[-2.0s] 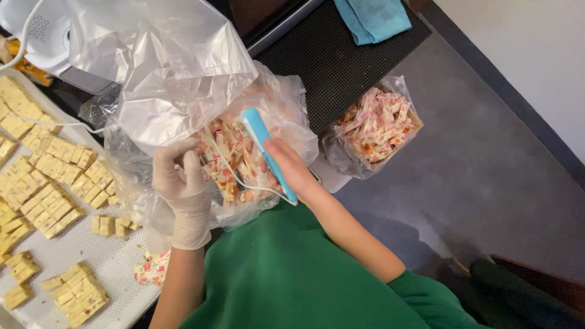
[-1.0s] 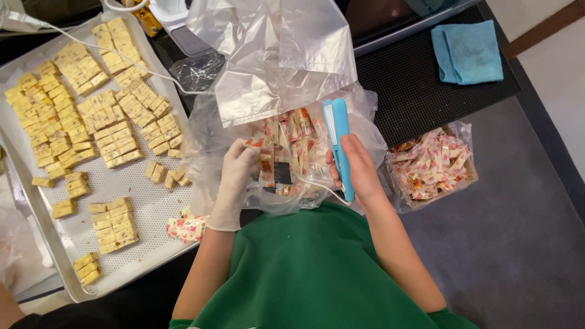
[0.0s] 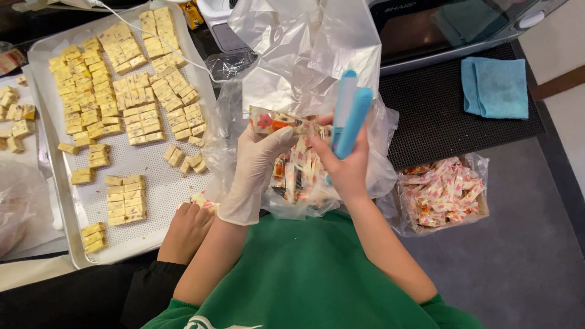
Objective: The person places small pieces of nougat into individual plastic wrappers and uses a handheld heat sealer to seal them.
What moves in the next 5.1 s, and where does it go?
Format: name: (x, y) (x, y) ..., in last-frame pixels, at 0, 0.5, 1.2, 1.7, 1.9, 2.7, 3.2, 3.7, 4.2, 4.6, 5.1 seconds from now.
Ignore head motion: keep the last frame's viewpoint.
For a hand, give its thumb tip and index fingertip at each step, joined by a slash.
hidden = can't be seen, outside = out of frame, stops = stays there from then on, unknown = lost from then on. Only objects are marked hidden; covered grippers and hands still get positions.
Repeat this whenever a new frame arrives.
blue handheld heat sealer: (348, 121) (349, 128) (340, 124) (369, 108) (370, 108) (325, 137) (314, 145) (314, 144) (321, 142) (315, 150) (319, 154)
nougat in floral wrapper: (282, 122) (284, 112) (298, 124) (304, 131) (279, 121) (288, 133) (284, 137) (287, 135) (288, 134) (289, 138) (291, 140)
left hand: (293, 132)/(282, 121) (299, 117)/(290, 106) (323, 120)/(315, 111) (313, 136)/(307, 115) (286, 128)/(276, 114) (284, 126)/(287, 128) (290, 135)/(287, 137) (296, 135)/(292, 139) (289, 131)/(288, 117) (299, 144)/(293, 144) (303, 148)/(296, 152)
right hand: (315, 136)/(336, 118) (312, 145)/(336, 109) (312, 149)/(334, 120) (329, 127)/(364, 87) (337, 125)/(362, 92) (312, 144)/(317, 137) (312, 137)/(302, 144) (312, 136)/(307, 140) (319, 132)/(311, 136) (315, 145)/(308, 146) (318, 148)/(312, 148)

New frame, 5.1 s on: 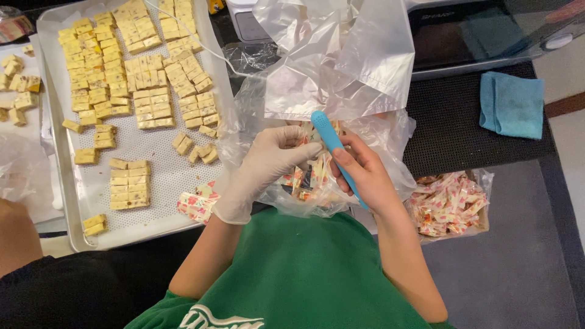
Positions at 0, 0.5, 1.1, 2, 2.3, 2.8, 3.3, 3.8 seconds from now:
blue handheld heat sealer: (336, 155) (360, 156) (345, 161) (373, 143) (376, 142) (373, 143) (385, 140) (373, 142)
nougat in floral wrapper: (311, 139) (303, 128) (441, 196) hidden hidden hidden hidden hidden
nougat in floral wrapper: hidden hidden hidden hidden (293, 158) (312, 144) (328, 145) (332, 143)
left hand: (323, 149)/(314, 152) (311, 136)/(304, 132) (440, 209)/(450, 192) (304, 179)/(286, 159) (305, 171)/(290, 163) (323, 149)/(311, 139) (345, 165)/(340, 136) (344, 157)/(339, 135)
right hand: (337, 150)/(330, 149) (369, 147)/(348, 157) (372, 160)/(353, 157) (349, 155)/(363, 142) (350, 153)/(364, 136) (349, 150)/(357, 132) (358, 156)/(365, 129) (349, 161)/(354, 133)

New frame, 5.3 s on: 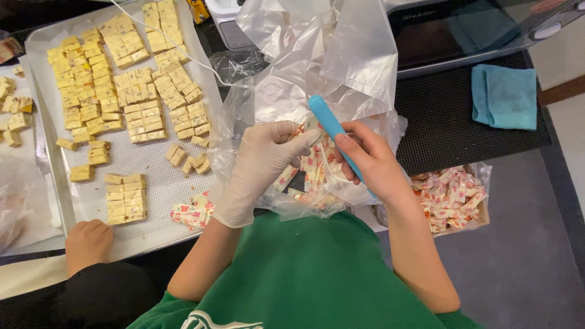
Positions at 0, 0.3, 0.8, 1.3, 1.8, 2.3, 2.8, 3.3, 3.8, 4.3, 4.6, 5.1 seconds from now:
blue handheld heat sealer: (340, 143) (339, 143) (361, 141) (363, 134) (365, 136) (377, 146) (385, 157) (401, 160) (411, 168) (379, 169) (370, 171) (387, 160)
nougat in floral wrapper: (304, 133) (306, 134) (328, 130) (329, 118) (331, 118) (347, 125) (409, 155) hidden hidden hidden hidden hidden
nougat in floral wrapper: hidden hidden hidden hidden hidden hidden hidden hidden hidden (274, 173) (304, 180) (338, 173)
left hand: (316, 137)/(309, 140) (321, 140)/(314, 142) (318, 135)/(312, 122) (314, 126)/(308, 103) (316, 125)/(311, 105) (332, 131)/(328, 114) (398, 160)/(391, 139) (366, 160)/(379, 159) (294, 180)/(288, 160) (270, 166)/(265, 150) (313, 173)/(294, 145) (355, 187)/(325, 135)
right hand: (338, 135)/(329, 135) (339, 137)/(330, 137) (363, 131)/(352, 132) (365, 124)/(356, 124) (370, 128)/(358, 127) (385, 139)/(366, 141) (398, 155)/(371, 167) (415, 155)/(386, 156) (430, 162)/(388, 167) (393, 168)/(361, 155) (381, 171)/(354, 164) (359, 179)/(367, 148)

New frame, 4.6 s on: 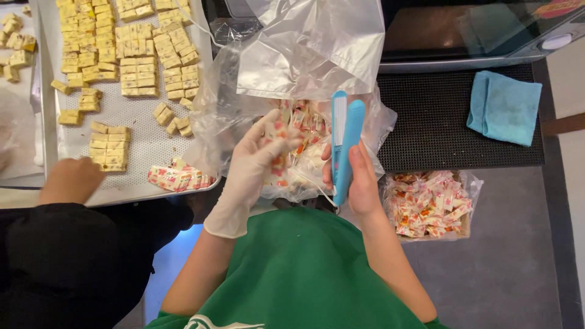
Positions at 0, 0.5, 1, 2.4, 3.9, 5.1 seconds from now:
blue handheld heat sealer: (345, 146) (362, 137) (369, 118) (326, 139) (352, 147) (339, 149)
nougat in floral wrapper: (279, 146) (311, 143) (304, 144) (299, 131) (322, 137) (453, 201)
left hand: (287, 139)/(276, 111) (325, 157)/(305, 103) (313, 151)/(313, 135) (314, 151)/(310, 146) (325, 150)/(323, 128) (461, 224)/(482, 205)
right hand: (354, 147)/(332, 139) (331, 152)/(346, 123) (330, 138)/(347, 117) (338, 139)/(320, 135) (362, 139)/(342, 141) (359, 151)/(335, 166)

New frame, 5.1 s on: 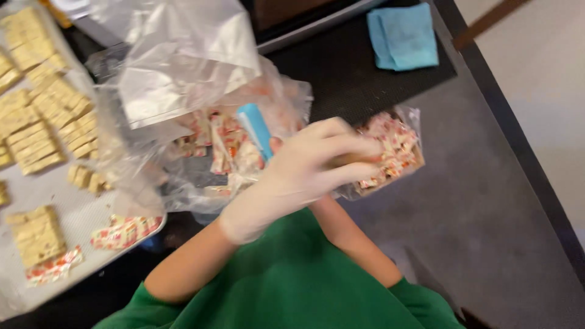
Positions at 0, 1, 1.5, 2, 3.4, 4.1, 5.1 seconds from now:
blue handheld heat sealer: (262, 142) (258, 149) (255, 145) (264, 134) (247, 150) (350, 139) (394, 141)
nougat in floral wrapper: hidden hidden (189, 163) (215, 149) (204, 149) (328, 105) hidden
left hand: (374, 173)/(382, 148) (233, 166)/(212, 155) (181, 166)/(169, 152) (199, 150)/(188, 118) (221, 150)/(215, 169) (192, 144)/(196, 141) (227, 167)/(221, 164)
right hand: (280, 136)/(267, 159) (268, 140)/(251, 141) (262, 133)/(248, 151) (231, 161)/(241, 131) (248, 146)/(237, 150) (363, 131)/(340, 133) (414, 138)/(387, 130)

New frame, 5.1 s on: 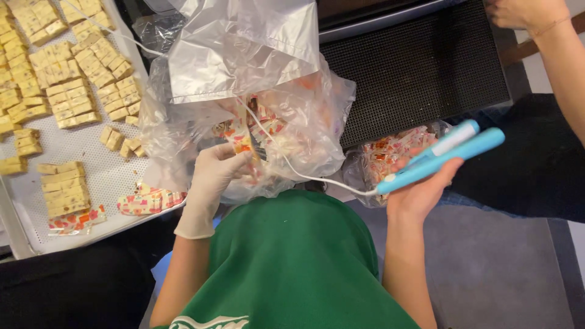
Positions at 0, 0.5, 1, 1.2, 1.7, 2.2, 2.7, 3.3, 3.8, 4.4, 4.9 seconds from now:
blue handheld heat sealer: (439, 158) (338, 148) (364, 133) (365, 129) (370, 137) (361, 133) (354, 132) (349, 134) (296, 157) (291, 154) (287, 140)
nougat in floral wrapper: (241, 139) (277, 143) (287, 150) (287, 150) (124, 132) (106, 187) (83, 195) stops
nougat in floral wrapper: hidden (226, 156) (226, 156) (226, 156) (226, 156) (226, 156) (226, 156) (231, 132) (246, 153) (245, 153) (255, 163)
left hand: (260, 155)/(253, 150) (287, 146)/(274, 130) (265, 147)/(278, 126) (265, 153)/(281, 126) (111, 147)/(106, 131) (113, 199)/(101, 191) (208, 153)/(202, 153) (246, 147)/(236, 136) (257, 154)/(257, 157) (256, 149)/(256, 154) (271, 172)/(265, 157)
right hand: (463, 160)/(432, 146) (309, 157)/(317, 144) (320, 141)/(346, 114) (321, 139)/(347, 110) (335, 144)/(354, 119) (332, 140)/(344, 119) (324, 140)/(336, 118) (316, 146)/(328, 120) (303, 153)/(284, 151) (297, 146)/(283, 157) (276, 173)/(275, 140)

